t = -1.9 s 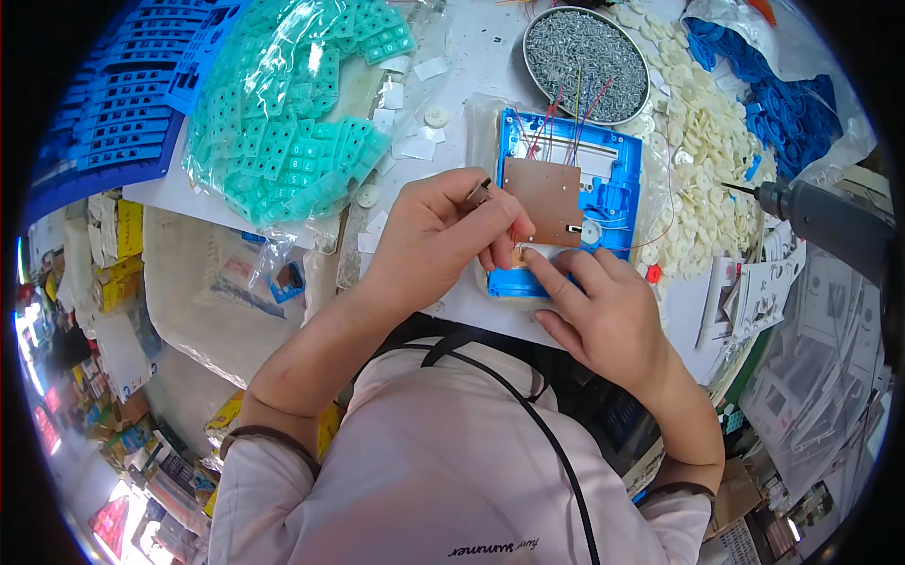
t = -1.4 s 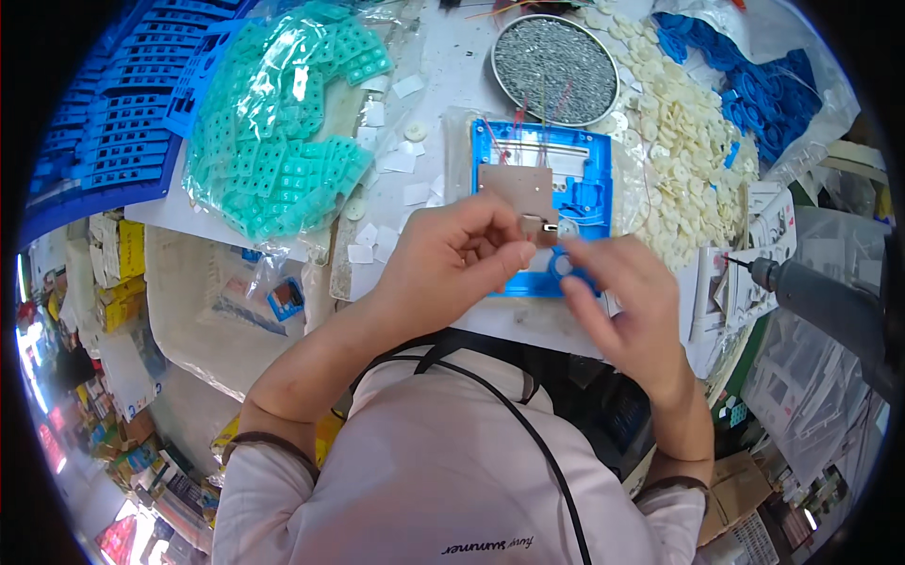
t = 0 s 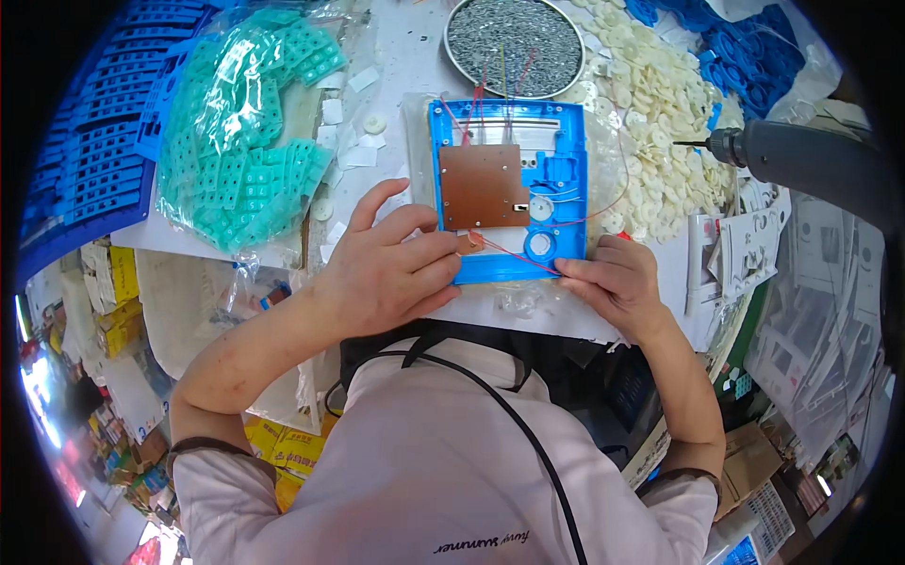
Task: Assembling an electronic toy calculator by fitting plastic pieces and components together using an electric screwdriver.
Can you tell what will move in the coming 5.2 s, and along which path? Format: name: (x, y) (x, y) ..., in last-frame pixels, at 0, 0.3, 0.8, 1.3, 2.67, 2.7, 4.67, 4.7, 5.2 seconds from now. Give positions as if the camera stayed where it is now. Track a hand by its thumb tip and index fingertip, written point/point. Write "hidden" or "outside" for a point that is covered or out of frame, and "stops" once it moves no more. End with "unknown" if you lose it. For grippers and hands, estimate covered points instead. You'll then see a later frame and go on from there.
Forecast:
blue plastic calculator casing: (515, 191) (515, 191) (521, 180) (517, 184) (510, 221) stops
large brown circuit board with wires: (482, 185) (482, 185) (482, 185) (482, 185) (473, 189) (472, 188) (480, 203) stops
left hand: (448, 296)/(452, 268) (515, 333)/(550, 287) (509, 321)/(550, 279) (520, 302)/(540, 273) (462, 138)/(449, 128) (459, 139)/(445, 129) (508, 170)/(510, 160) (507, 173)/(510, 163) (510, 195)/(519, 173)
right hand: (561, 288)/(562, 267) (564, 283)/(559, 262) (572, 277)/(562, 263) (575, 270)/(572, 261) (514, 202)/(501, 165) (512, 195)/(501, 159) (561, 204)/(561, 194) (561, 205)/(560, 193) (550, 201)/(560, 205)

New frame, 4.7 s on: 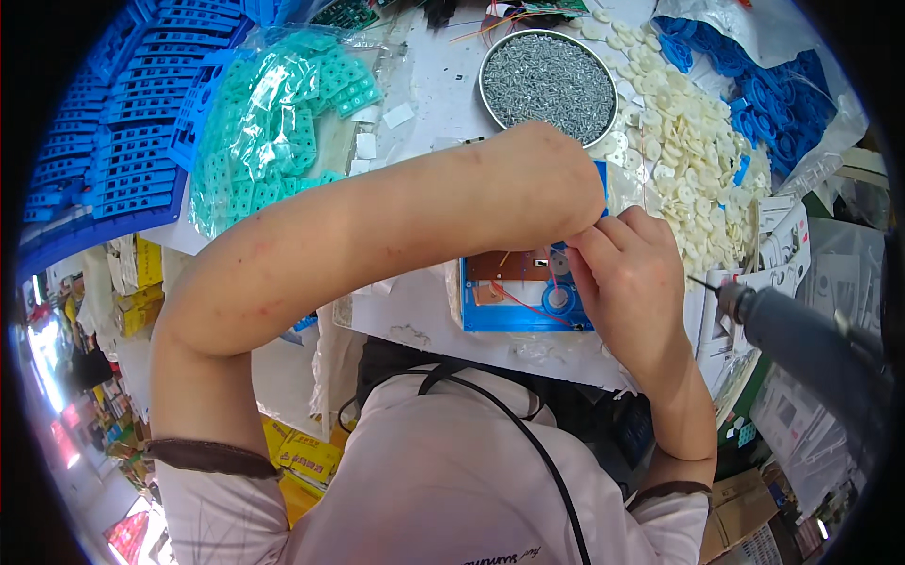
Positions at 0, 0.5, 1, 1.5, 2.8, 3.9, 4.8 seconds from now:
blue plastic calculator casing: (532, 282) (532, 282) (532, 282) (532, 282) (529, 264) (543, 249) (536, 264)
large brown circuit board with wires: (506, 264) (506, 264) (506, 264) (506, 264) (506, 264) (522, 254) (512, 260)
left hand: (534, 222)/(537, 213) (535, 245)/(545, 225) (537, 230)/(552, 213) (531, 191)/(533, 184) (539, 199)/(537, 190) (490, 295)/(509, 237) (533, 215)/(535, 190)
right hand: (582, 260)/(583, 250) (573, 256)/(581, 261) (578, 258)/(577, 251) (569, 221)/(573, 214) (576, 255)/(564, 223) (577, 291)/(568, 244) (549, 199)/(546, 183)

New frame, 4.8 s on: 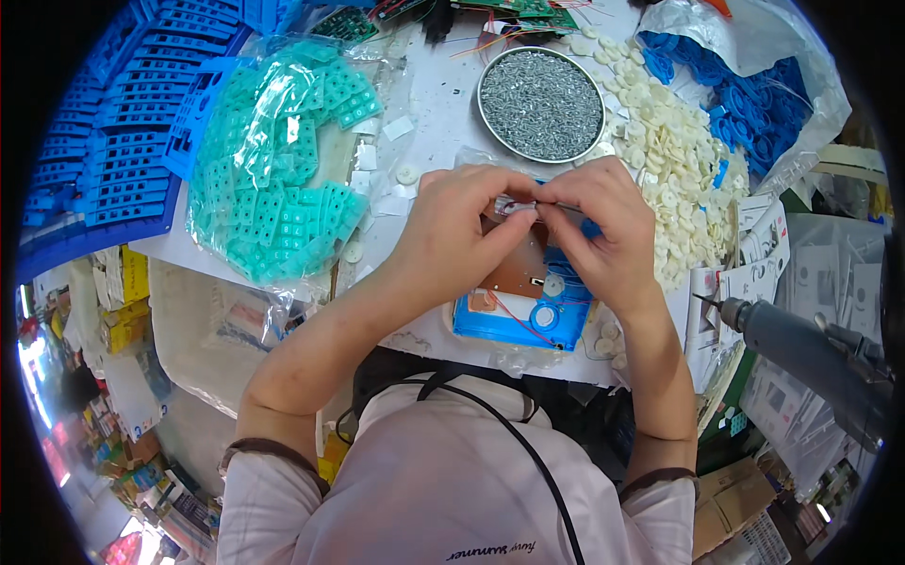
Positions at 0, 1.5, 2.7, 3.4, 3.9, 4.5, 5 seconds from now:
large brown circuit board with wires: (516, 264) (528, 263) (502, 277) stops
black plastic piece: hidden hidden (573, 258) (547, 263) (540, 246) hidden hidden
left hand: (531, 223)/(532, 200) (522, 243)/(538, 227) (496, 194)/(502, 183) (488, 203)/(494, 189) (520, 250)/(513, 234) (545, 174)/(530, 168) (542, 187)/(536, 179)
right hand: (546, 208)/(545, 193) outside (567, 243)/(578, 193) (578, 276)/(581, 234) (571, 278)/(581, 228) (570, 249)/(586, 190) (572, 250)/(586, 195)

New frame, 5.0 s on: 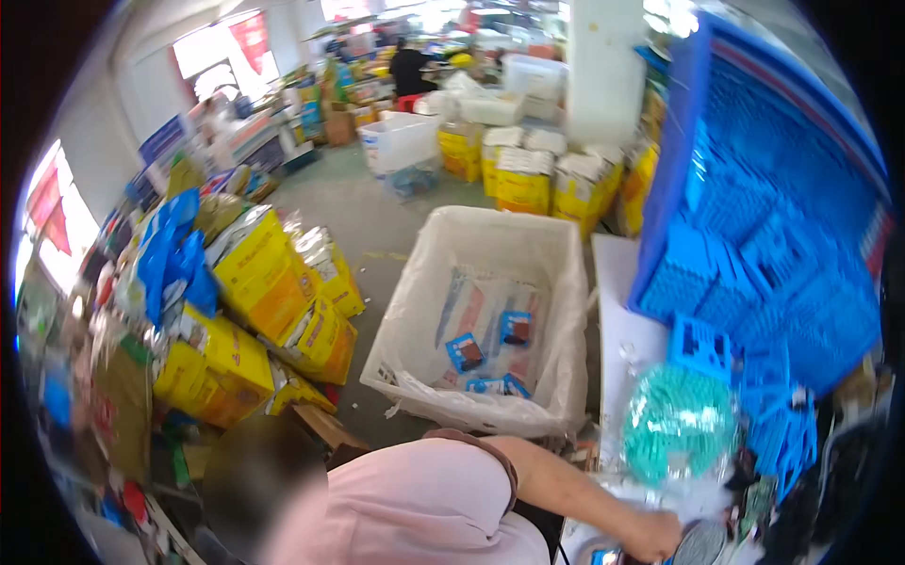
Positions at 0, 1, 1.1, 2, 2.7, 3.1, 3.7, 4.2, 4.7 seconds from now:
left hand: (655, 557)/(656, 553) (643, 552)/(647, 550) (641, 554)/(644, 550) outside outside outside (628, 549)/(653, 546) (631, 547)/(654, 538) (630, 557)/(653, 549)

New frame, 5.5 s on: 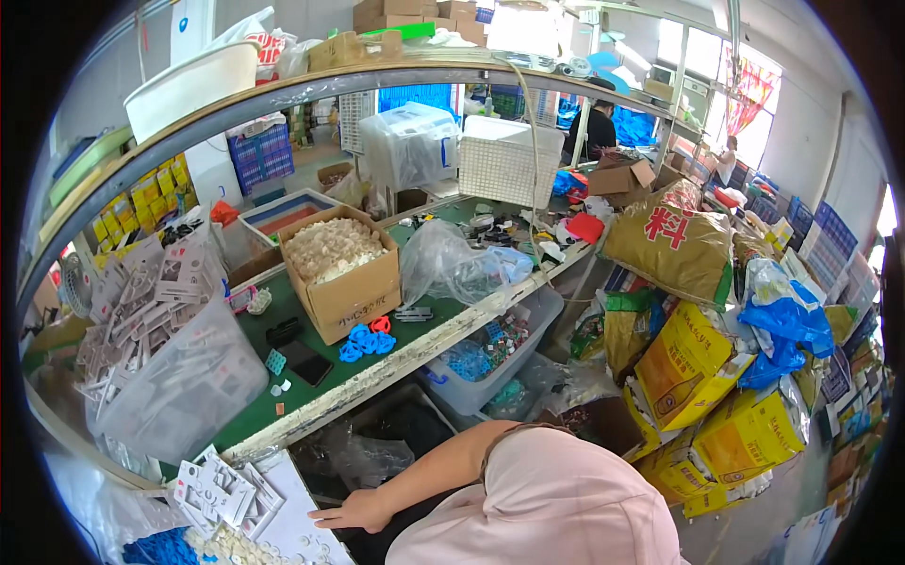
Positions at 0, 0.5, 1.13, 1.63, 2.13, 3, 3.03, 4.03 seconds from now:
right hand: (373, 523)/(319, 523) (370, 526)/(316, 525) (377, 538)/(321, 532) (377, 536)/(321, 529) (382, 533)/(325, 527) stops

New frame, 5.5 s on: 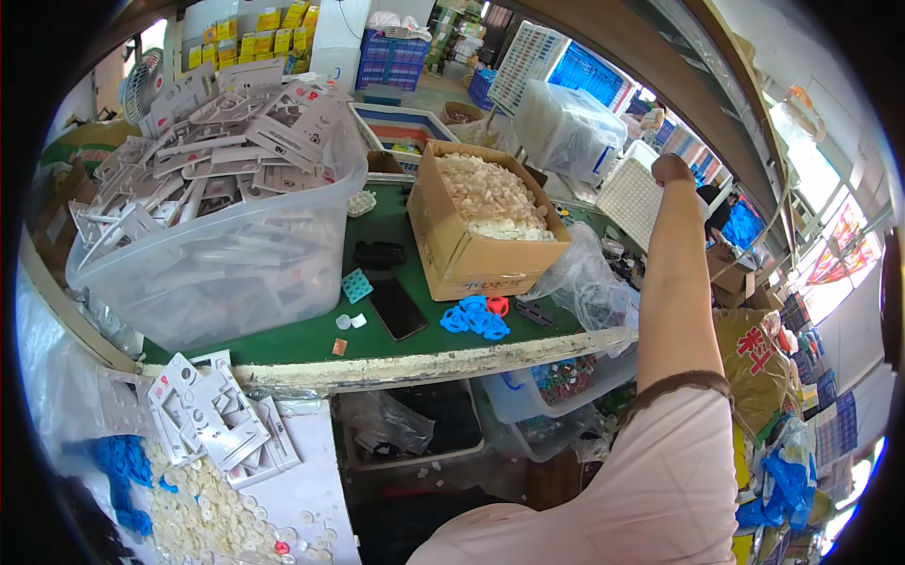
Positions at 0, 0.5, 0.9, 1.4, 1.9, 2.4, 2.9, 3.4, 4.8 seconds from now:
right hand: (662, 170)/(660, 172) (654, 161)/(656, 162) (656, 171)/(654, 167) (651, 166)/(652, 165) (609, 159)/(613, 153) (494, 221)/(489, 210) (443, 282)/(432, 273) (433, 373)/(422, 369) outside

